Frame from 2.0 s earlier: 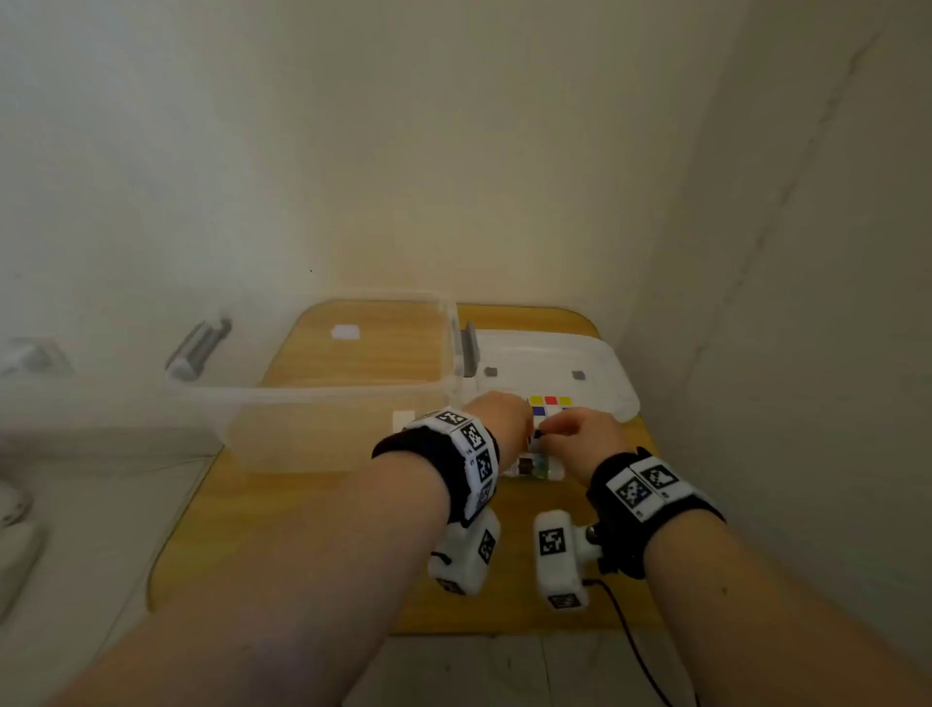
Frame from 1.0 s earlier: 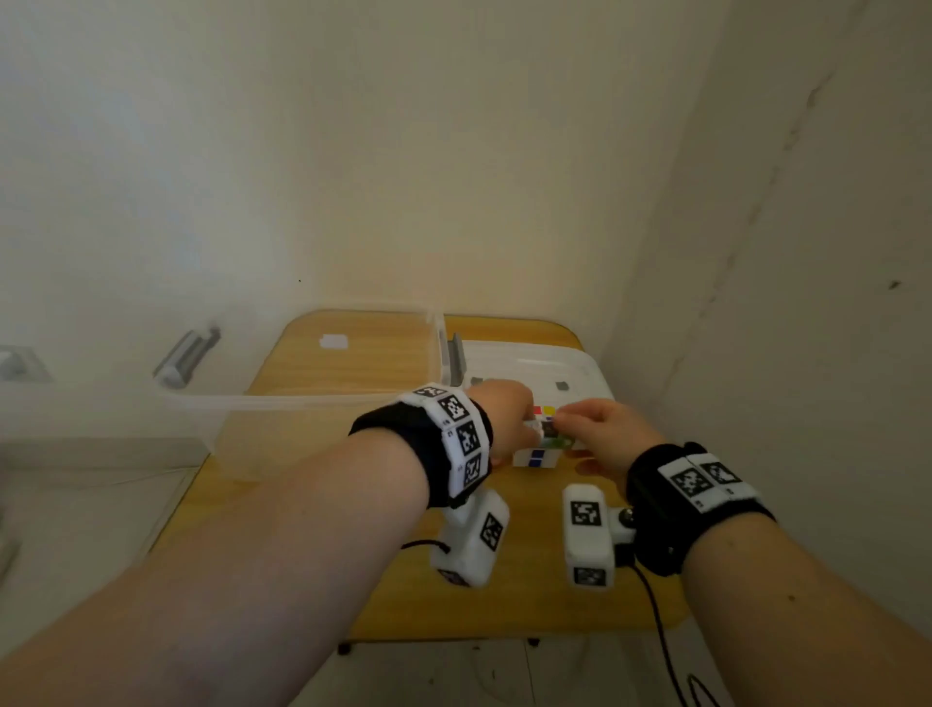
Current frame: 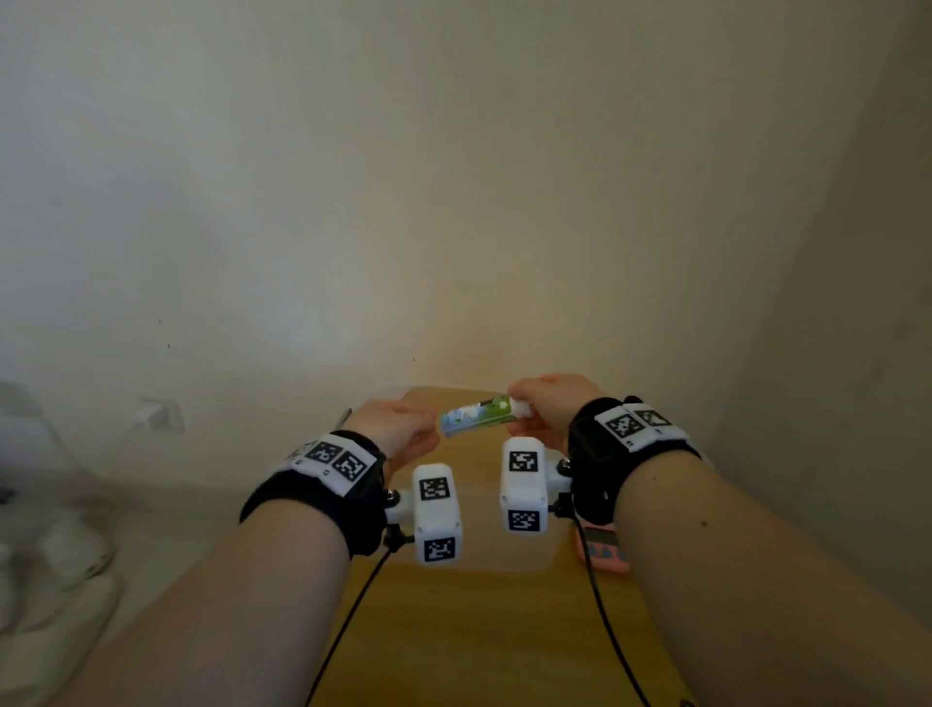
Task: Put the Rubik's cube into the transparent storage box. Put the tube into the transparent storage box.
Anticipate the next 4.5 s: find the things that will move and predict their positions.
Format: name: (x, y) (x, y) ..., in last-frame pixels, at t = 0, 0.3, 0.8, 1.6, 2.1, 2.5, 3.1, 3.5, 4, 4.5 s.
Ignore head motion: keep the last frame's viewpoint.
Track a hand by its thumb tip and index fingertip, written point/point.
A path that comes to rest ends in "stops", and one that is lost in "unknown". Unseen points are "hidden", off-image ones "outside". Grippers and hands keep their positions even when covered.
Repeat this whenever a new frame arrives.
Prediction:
green and blue tube: (482, 414) (475, 452) hidden hidden hidden hidden hidden hidden hidden hidden
Rubik's cube: (666, 544) (666, 544) (666, 544) (666, 544) (663, 545) (662, 544) (619, 402) (565, 451) (557, 502) (548, 554)
transparent storage box: (469, 488) (469, 488) (469, 488) (469, 488) (469, 488) (469, 488) (463, 469) (491, 482) (496, 487) (501, 496)
left hand: (432, 422)/(436, 421) (433, 434)/(444, 432) (434, 432)/(447, 430) (481, 428)/(485, 441) (551, 454)/(561, 469) (552, 455)/(563, 468) (575, 516)/(571, 496) (591, 549)/(592, 537) (594, 556)/(593, 543) (601, 554)/(605, 537)
right hand: (508, 392)/(514, 404) (483, 420)/(494, 431) (499, 419)/(512, 415) (657, 475)/(662, 481) (650, 542)/(671, 506) (653, 542)/(674, 505) (628, 401)/(634, 364) (561, 447)/(567, 412) (557, 461)/(563, 432) (592, 454)/(594, 439)

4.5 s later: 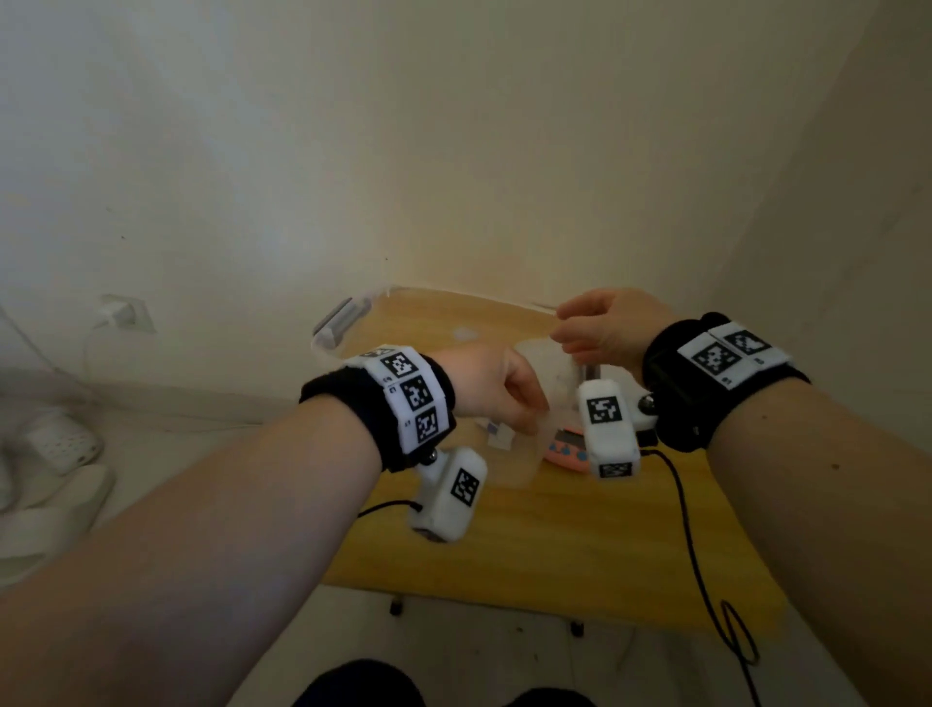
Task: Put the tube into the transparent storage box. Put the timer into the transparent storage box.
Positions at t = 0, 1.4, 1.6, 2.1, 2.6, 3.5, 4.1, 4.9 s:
pink digital timer: (569, 450) (569, 443) (587, 439) (604, 297) (533, 353) (462, 410) stops
transparent storage box: (459, 379) (464, 378) (464, 378) (462, 379) (461, 380) (463, 381) (446, 357) (454, 359)
left hand: (545, 424)/(552, 412) (542, 423)/(547, 407) (541, 423)/(548, 407) (543, 426)/(549, 411) (543, 424)/(551, 412) (546, 427)/(557, 414) (540, 383)/(541, 371) (655, 376)/(664, 371)
right hand: (548, 335)/(552, 323) (557, 462)/(579, 439) (562, 443)/(600, 449) (594, 298)/(613, 312) (518, 372)/(541, 366) (545, 351)/(553, 349) (596, 362)/(600, 365) (652, 389)/(648, 388)

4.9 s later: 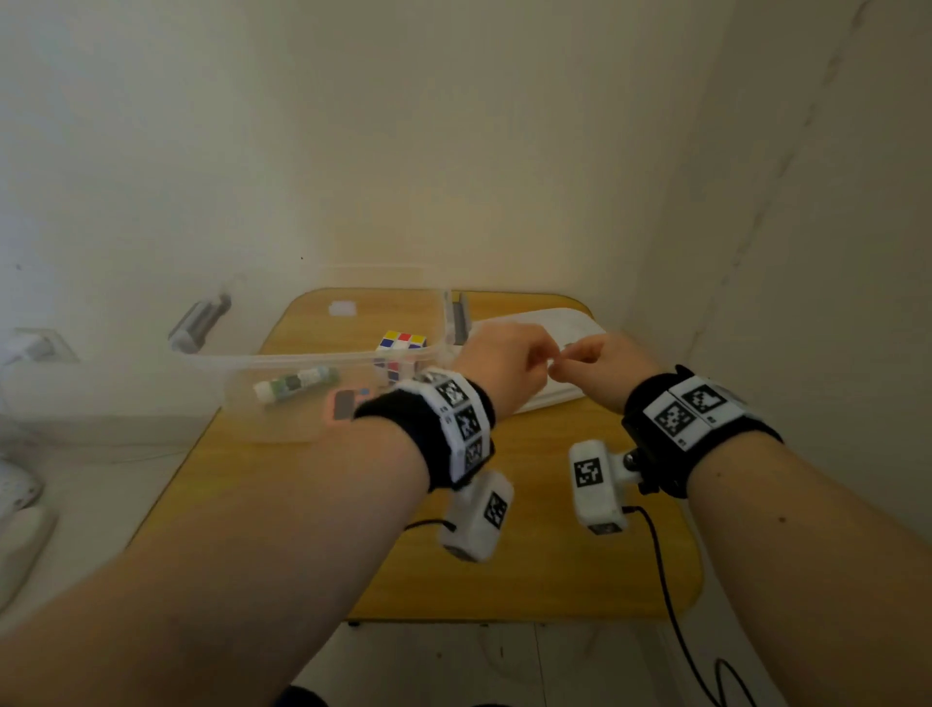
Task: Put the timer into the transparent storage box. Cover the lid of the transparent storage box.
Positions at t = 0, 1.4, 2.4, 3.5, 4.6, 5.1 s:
white box lid: (539, 350) (646, 280) (486, 185) (339, 264) (329, 307) (343, 313)
transparent storage box: (328, 353) (328, 353) (328, 353) (328, 353) (313, 382) (326, 392)
left hand: (540, 353)/(556, 347) (561, 296)/(575, 291) (310, 121)/(332, 104) (190, 289)/(211, 297) (186, 319)/(201, 330) (203, 328)/(205, 335)
right hand: (548, 368)/(549, 366) (634, 361)/(649, 345) (626, 196)/(648, 197) (454, 260)/(471, 265) (428, 311)/(441, 309) (443, 327)/(464, 320)

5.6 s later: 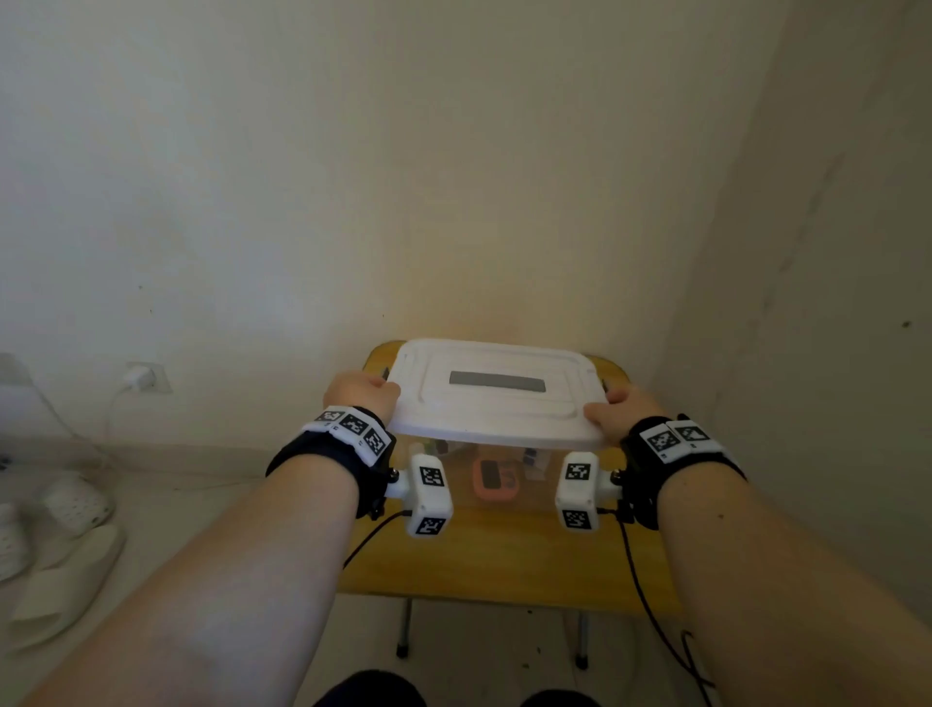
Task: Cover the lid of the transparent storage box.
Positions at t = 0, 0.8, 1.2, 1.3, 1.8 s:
left hand: (388, 391)/(388, 405) (394, 394)/(386, 401) (397, 390)/(394, 383) (395, 388)/(396, 378) (395, 386)/(394, 369)
right hand: (587, 410)/(599, 404) (600, 407)/(621, 403) (598, 410)/(611, 410) (600, 409)/(609, 408) (600, 407)/(599, 401)

